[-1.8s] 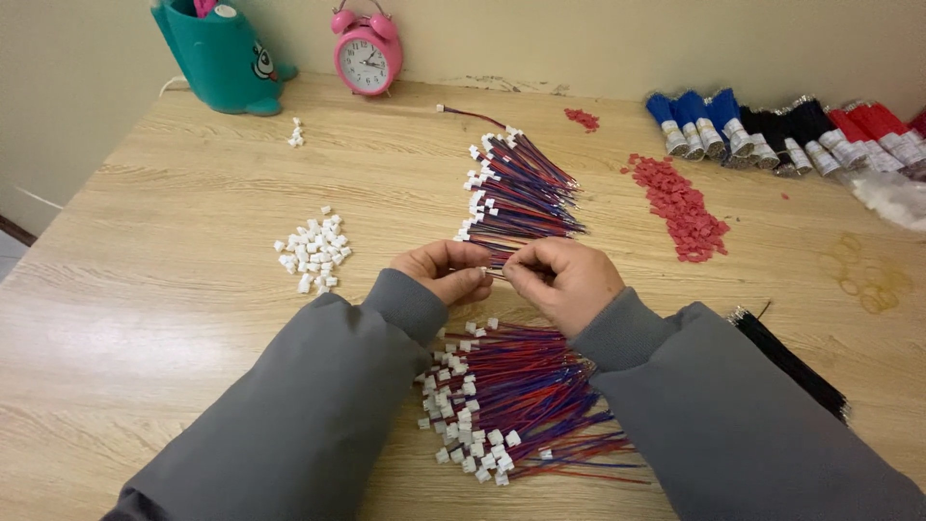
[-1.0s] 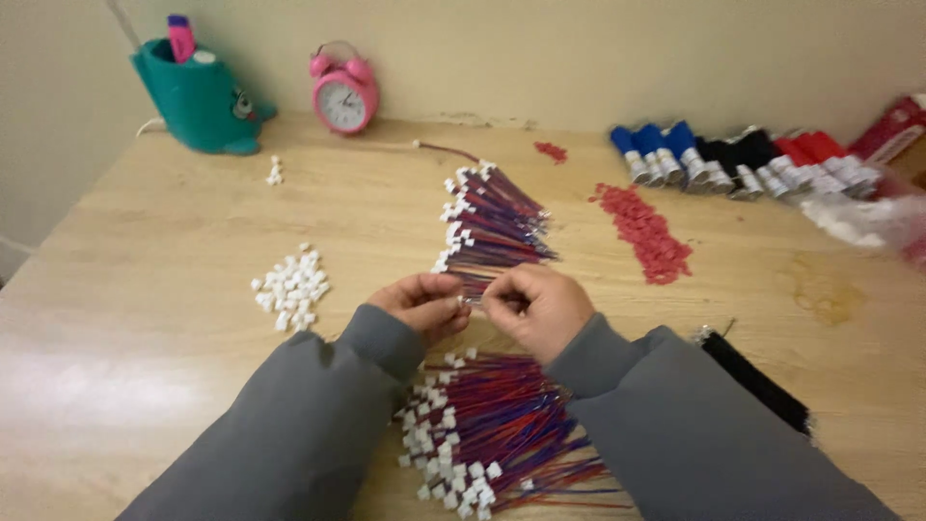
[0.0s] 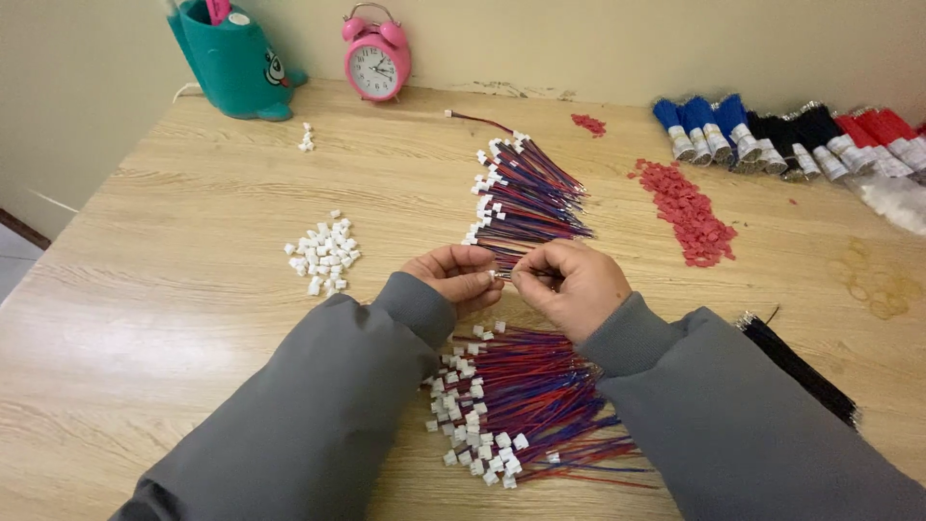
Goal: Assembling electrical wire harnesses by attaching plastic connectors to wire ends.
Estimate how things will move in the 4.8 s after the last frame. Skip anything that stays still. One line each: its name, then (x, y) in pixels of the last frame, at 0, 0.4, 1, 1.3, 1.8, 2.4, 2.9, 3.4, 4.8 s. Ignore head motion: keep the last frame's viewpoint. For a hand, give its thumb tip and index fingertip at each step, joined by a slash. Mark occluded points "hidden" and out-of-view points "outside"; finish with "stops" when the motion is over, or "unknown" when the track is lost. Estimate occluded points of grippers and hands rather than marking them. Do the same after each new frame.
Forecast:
red and blue wire harness with white connector: hidden hidden hidden hidden hidden (514, 336) (496, 271) (502, 272) (501, 280)
left hand: (491, 279)/(488, 259) (493, 282)/(491, 262) (496, 279)/(492, 260) (498, 281)/(494, 260) (505, 329)/(514, 299) (503, 335)/(499, 323) (497, 283)/(493, 263) (499, 277)/(495, 263) (492, 276)/(493, 250)
right hand: (518, 281)/(521, 274) (516, 278)/(520, 275) (516, 279)/(517, 279) (516, 276)/(518, 275) (528, 256)/(521, 243) (521, 264)/(517, 266) (519, 275)/(515, 271) (525, 269)/(522, 269) (520, 277)/(526, 286)

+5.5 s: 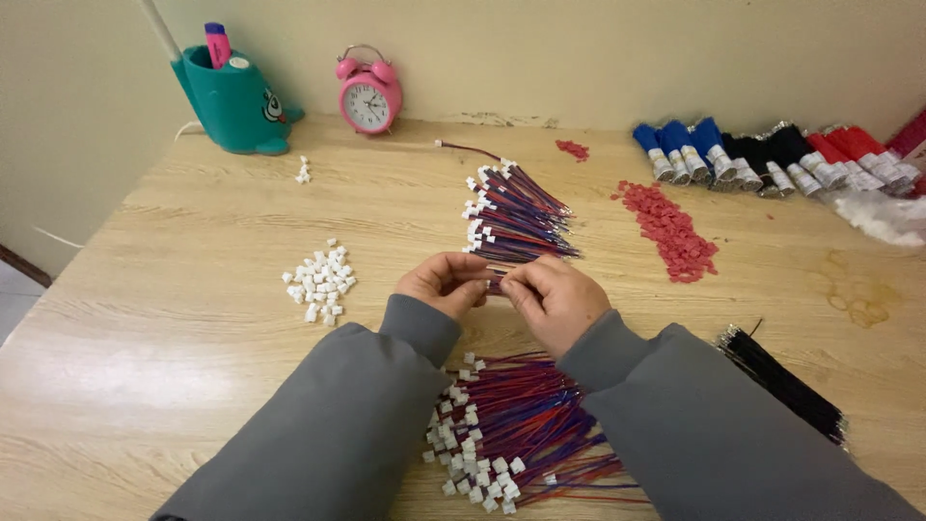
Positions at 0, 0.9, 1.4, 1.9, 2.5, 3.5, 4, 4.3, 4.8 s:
red and blue wire harness with white connector: hidden hidden hidden hidden hidden (516, 325) (507, 320) (504, 320) (501, 314)
single black wire: hidden hidden (749, 332) (709, 362) (710, 342) (499, 299) stops
left hand: (484, 284)/(483, 262) (489, 341)/(490, 331) (474, 338)/(481, 328) (475, 339)/(482, 329) (470, 335)/(475, 325) (477, 329)/(482, 319) (475, 304)/(481, 294) (473, 292)/(476, 282) (476, 303)/(483, 290)
right hand: (511, 287)/(509, 290) (673, 302)/(669, 292) (743, 390)/(774, 360) (722, 352)/(716, 340) (722, 340)/(724, 338) (509, 299)/(508, 296) stops

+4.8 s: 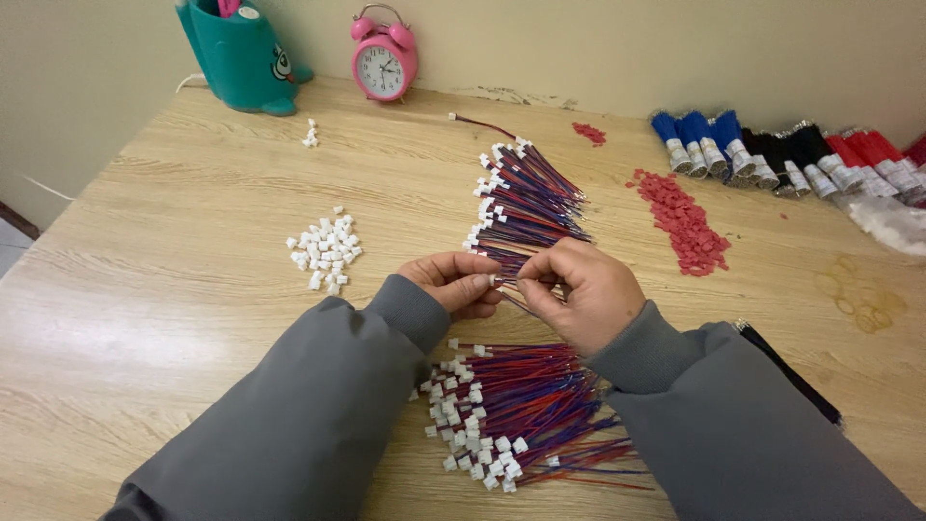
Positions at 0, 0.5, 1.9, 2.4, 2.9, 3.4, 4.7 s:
red and blue wire harness with white connector: (511, 294) (513, 296) (515, 296) (523, 305) (541, 318) (542, 319) (527, 308)
single black wire: (512, 279) (513, 280) (512, 280) (521, 273) (568, 259) (561, 252) (520, 273)
left hand: (487, 281)/(494, 269) (489, 284)/(495, 272) (491, 275)/(497, 261) (494, 277)/(497, 266) (518, 307)/(521, 292) (521, 308)/(525, 301) (497, 281)/(508, 282)
right hand: (523, 281)/(526, 281) (523, 280)/(526, 282) (526, 281)/(527, 282) (532, 267)/(525, 271) (574, 227)/(569, 222) (582, 222)/(583, 218) (524, 269)/(524, 262)

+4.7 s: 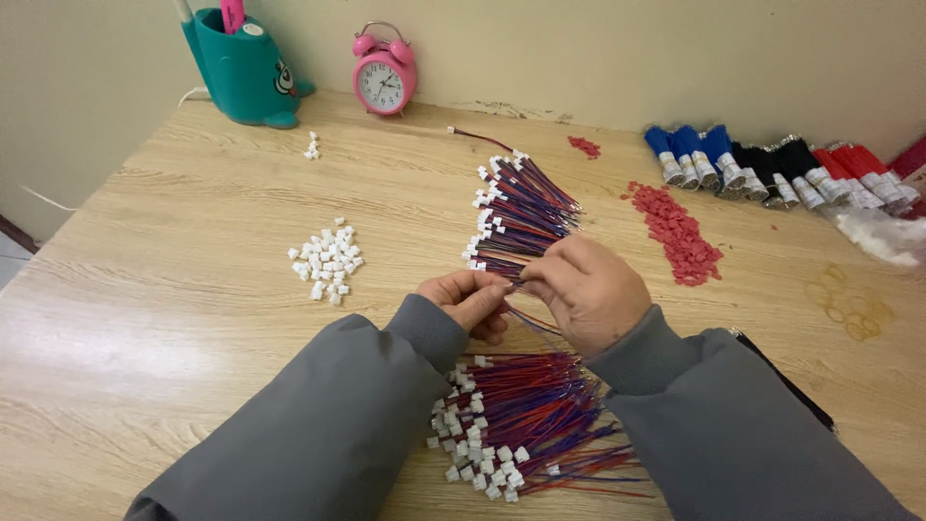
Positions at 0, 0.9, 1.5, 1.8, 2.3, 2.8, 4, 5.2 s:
red and blue wire harness with white connector: (527, 317) (518, 307) (517, 307) (515, 307) (517, 307) (510, 305) (520, 311) (524, 303)
left hand: (497, 290)/(507, 292) (495, 291)/(501, 278) (497, 293)/(504, 278) (493, 291)/(501, 279) (496, 290)/(504, 277) (494, 286)/(497, 271) (497, 285)/(505, 278) (503, 297)/(502, 286)
right hand: (524, 279)/(524, 271) (529, 286)/(532, 287) (528, 288)/(532, 293) (526, 288)/(534, 293) (527, 286)/(531, 291) (518, 287)/(518, 285) (767, 384)/(783, 372) (784, 353)/(787, 339)

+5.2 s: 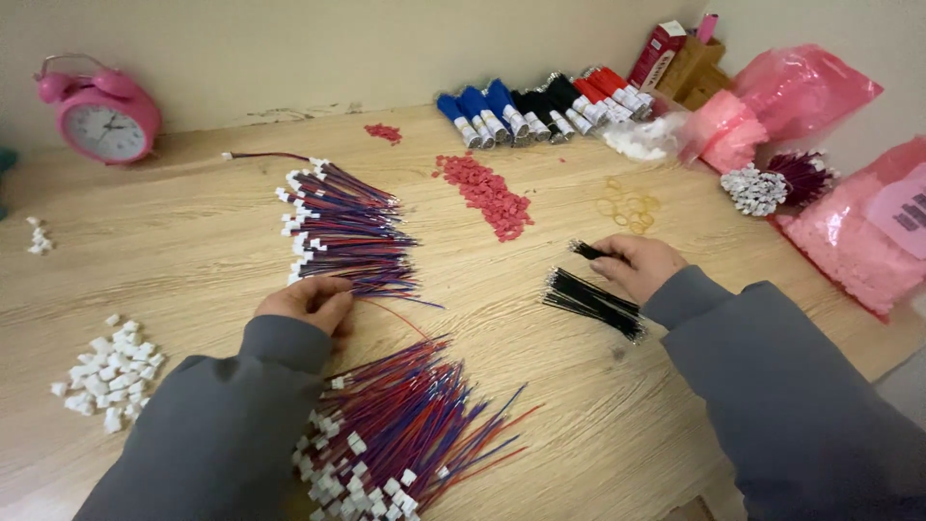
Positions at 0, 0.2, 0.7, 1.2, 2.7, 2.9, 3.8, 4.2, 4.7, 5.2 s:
red and blue wire harness with white connector: (382, 301) (385, 294) (355, 288) (293, 292) (315, 283) (321, 285) (315, 283) (321, 282) (325, 281) (339, 281)
small bunch of black wires: (595, 253) (612, 229) (602, 210) (361, 260) (366, 257) (376, 257) (374, 260) (378, 262) (376, 264) (384, 243)
left hand: (359, 304)/(356, 293) (348, 300)/(347, 288) (319, 281)/(321, 270) (326, 279)/(328, 269) (327, 275)/(339, 276) (334, 280)/(342, 279) (331, 286)/(337, 277) (334, 289)/(338, 279) (337, 288)/(341, 278) (333, 285)/(333, 276)
right hand: (592, 263)/(593, 250) (612, 240)/(607, 231) (587, 212)/(590, 211) (349, 276)/(349, 272) (338, 269)/(341, 273) (350, 277)/(350, 262) (350, 268)/(357, 272) (359, 273)/(369, 274) (364, 276)/(372, 279) (371, 255)/(384, 256)

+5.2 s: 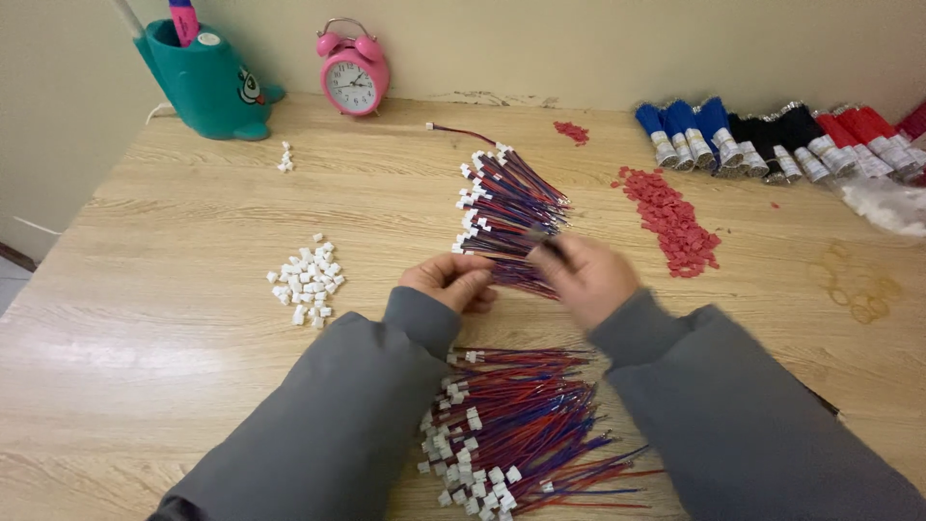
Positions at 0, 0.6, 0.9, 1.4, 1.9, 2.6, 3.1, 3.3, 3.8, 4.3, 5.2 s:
red and blue wire harness with white connector: (512, 281) (481, 284) (481, 284) (481, 284) hidden hidden hidden hidden hidden hidden hidden
red and blue wire harness with white connector: hidden hidden hidden (488, 333) (487, 290) (490, 289) (491, 289) (494, 290) (493, 273) (479, 268) hidden
red and blue wire harness with white connector: hidden hidden hidden hidden hidden hidden hidden hidden (507, 347) (514, 349) (494, 292)
small bunch of black wires: (550, 249) (539, 276) (521, 294) (520, 251) (530, 271) (524, 273) (514, 280) (517, 280) (609, 201) (522, 281) (528, 273)
left hand: (485, 275)/(487, 266) (464, 355)/(466, 330) (459, 338)/(459, 323) (465, 333)/(463, 322) (478, 295)/(478, 277) (476, 288)/(477, 272) (482, 287)/(482, 273) (485, 287)/(484, 274) (468, 285)/(458, 240) (480, 354)/(479, 344) (474, 289)/(476, 274)
right hand: (535, 258)/(544, 262) (521, 285)/(526, 278) (507, 306)/(510, 304) (507, 266)/(516, 260) (507, 285)/(510, 281) (510, 286)/(516, 283) (507, 288)/(513, 292) (505, 286)/(510, 289) (587, 196)/(586, 205) (504, 298)/(510, 295) (509, 291)/(510, 283)

